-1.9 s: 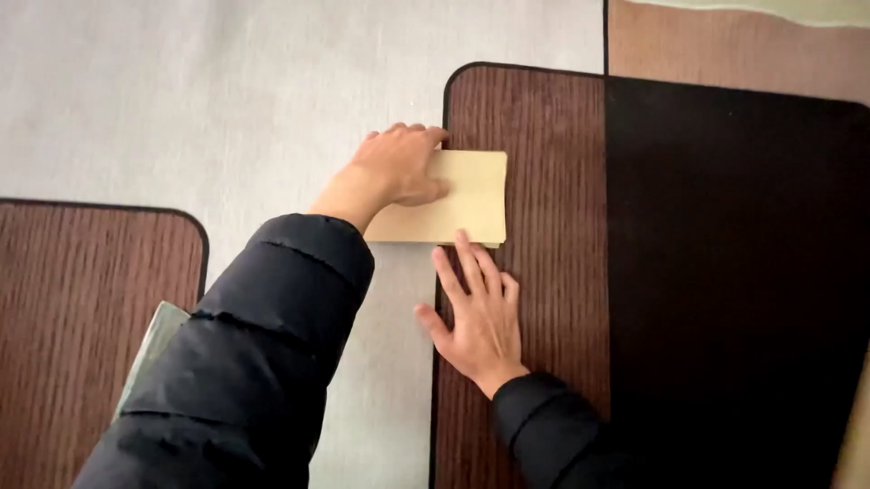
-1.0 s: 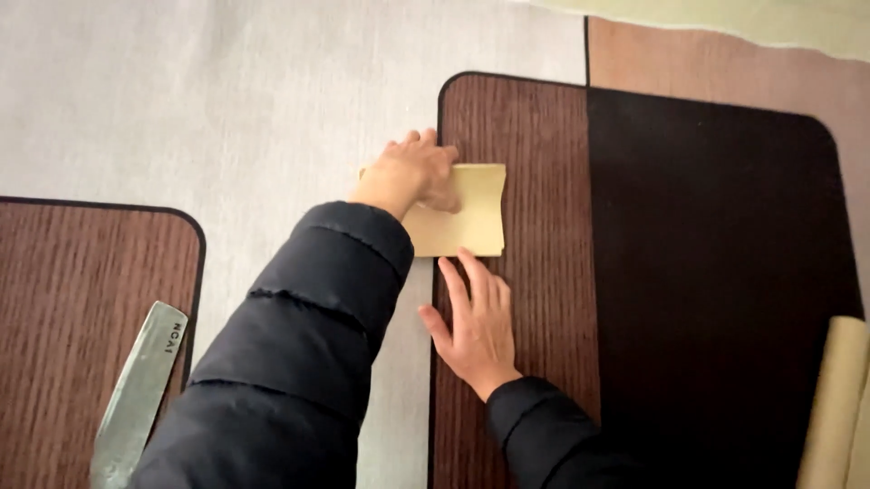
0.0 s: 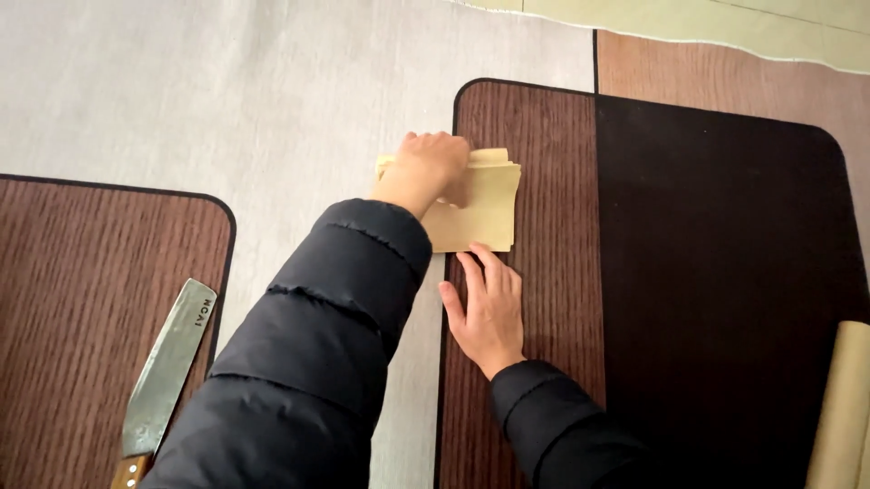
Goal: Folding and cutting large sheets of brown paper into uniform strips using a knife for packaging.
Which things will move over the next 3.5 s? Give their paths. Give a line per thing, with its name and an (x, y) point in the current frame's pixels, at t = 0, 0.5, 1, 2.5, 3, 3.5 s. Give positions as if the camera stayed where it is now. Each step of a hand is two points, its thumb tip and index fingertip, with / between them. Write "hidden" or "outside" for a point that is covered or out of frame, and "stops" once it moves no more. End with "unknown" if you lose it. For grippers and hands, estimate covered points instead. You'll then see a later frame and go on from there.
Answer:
stack of small brown paper pieces: (449, 204) (438, 259) (359, 430) (360, 421) (366, 437) (374, 433)
left hand: (452, 205)/(450, 169) (440, 266)/(434, 225) (349, 446)/(325, 397) (339, 457)/(311, 401) (361, 450)/(319, 418) outside/(324, 406)
right hand: (440, 284)/(458, 256) (459, 277)/(497, 271) (404, 416)/(402, 385) (383, 413)/(381, 366) (389, 414)/(384, 386) (431, 406)/(426, 358)

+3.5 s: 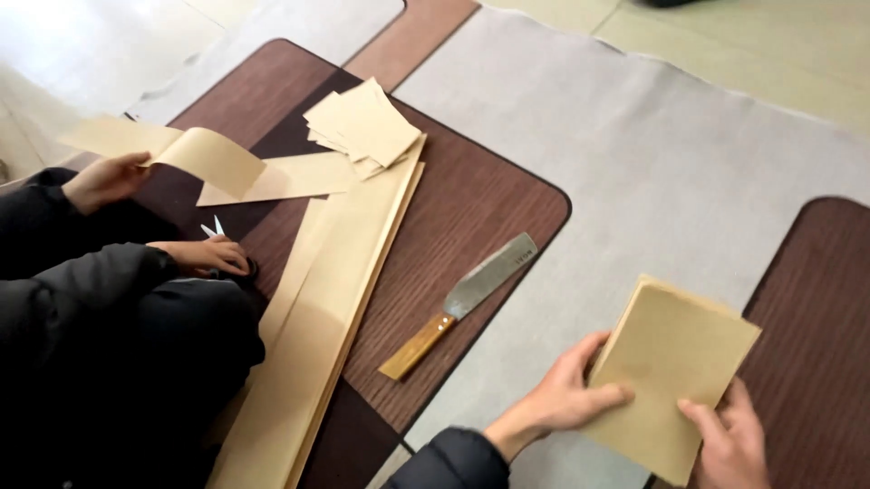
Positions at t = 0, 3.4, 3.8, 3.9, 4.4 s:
stack of small brown paper pieces: (669, 378) (324, 150) stops
left hand: (620, 396)/(626, 340) (455, 163)/(443, 135) (626, 278)/(636, 241) (615, 297)/(620, 259) (754, 388)/(716, 294)

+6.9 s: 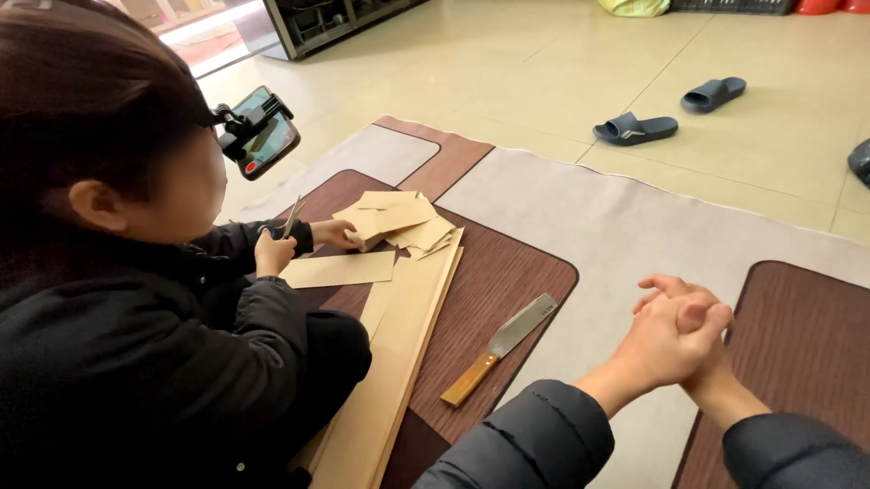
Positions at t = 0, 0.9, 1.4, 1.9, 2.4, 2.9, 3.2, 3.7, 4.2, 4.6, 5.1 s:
left hand: (721, 317)/(722, 326) (757, 415)/(771, 368) outside outside outside (776, 476)/(740, 445) outside/(720, 479) (677, 355)/(648, 350) (657, 364)/(648, 364) (633, 358)/(638, 348) (626, 325)/(630, 328)
right hand: (650, 310)/(644, 290) (744, 333)/(745, 345) outside outside outside outside outside (645, 373)/(650, 368) (652, 368)/(648, 368) (646, 332)/(616, 337) (599, 352)/(608, 336)

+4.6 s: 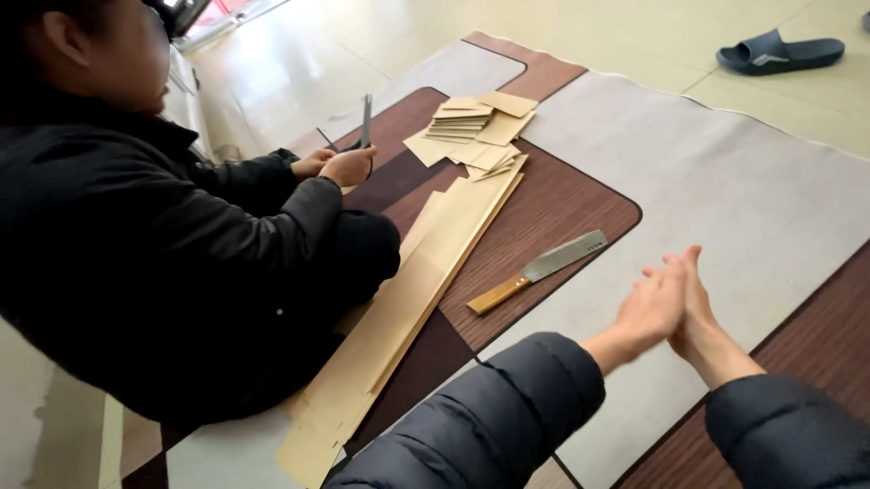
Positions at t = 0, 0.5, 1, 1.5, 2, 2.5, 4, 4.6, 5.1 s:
left hand: (683, 260)/(689, 261) (684, 227)/(684, 242) (700, 271)/(693, 277) (764, 382)/(754, 374) outside outside (866, 439)/(856, 372) outside outside
right hand: (701, 247)/(666, 257) (648, 259)/(659, 252) (677, 340)/(695, 289) outside outside outside unknown

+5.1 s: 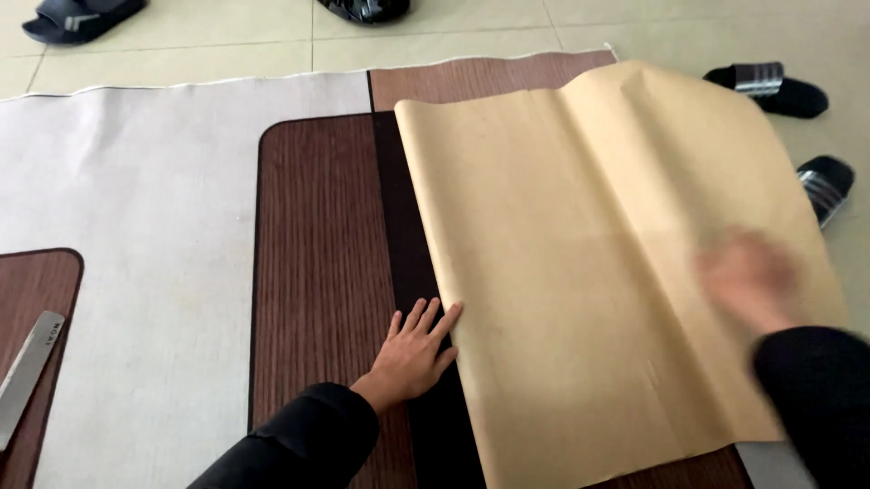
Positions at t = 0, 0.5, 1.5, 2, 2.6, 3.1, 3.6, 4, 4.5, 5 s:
bundle of large brown paper sheets: (618, 272) (620, 255) (598, 274) (489, 241) (479, 260) (465, 254) (468, 261) (494, 256) (519, 257) (493, 265)
left hand: (451, 352)/(453, 303) (389, 363)/(395, 313) (358, 371)/(362, 344) (267, 439)/(261, 415) (279, 394)/(271, 388) (331, 350)/(313, 354) (375, 382)/(350, 344) (372, 340)/(346, 313) (400, 344)/(364, 300) (301, 333)/(271, 292)
right hand: (711, 260)/(733, 254) (581, 299)/(621, 283) (475, 258)/(468, 247) (353, 311)/(364, 305) (366, 335)/(370, 333) (363, 338)/(367, 331) (337, 316)/(357, 312) (397, 303)/(393, 307) (413, 304)/(405, 310) (409, 302)/(403, 307)

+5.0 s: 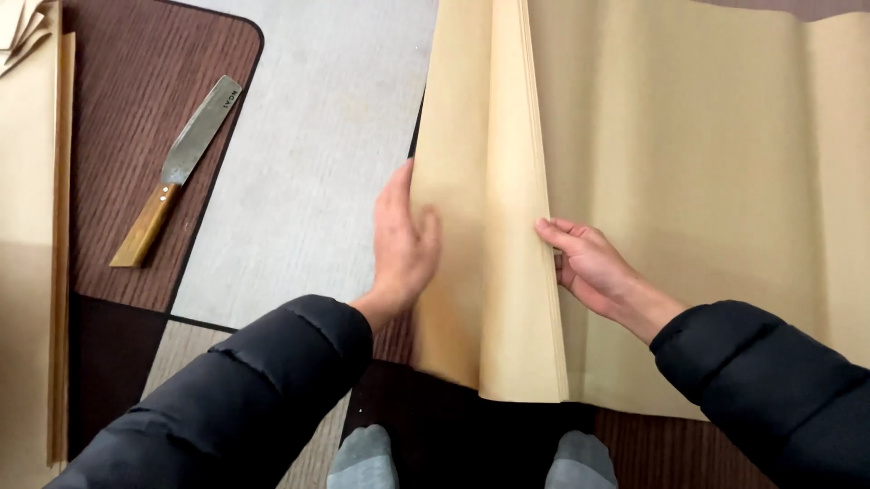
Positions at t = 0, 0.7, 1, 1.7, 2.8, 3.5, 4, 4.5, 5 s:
left hand: (430, 220)/(411, 169) (536, 255)/(497, 204) (518, 250)/(498, 203) (541, 249)/(494, 202) (554, 251)/(493, 191) (533, 249)/(500, 198) (536, 233)/(487, 174) (538, 244)/(499, 199) (522, 237)/(497, 196)

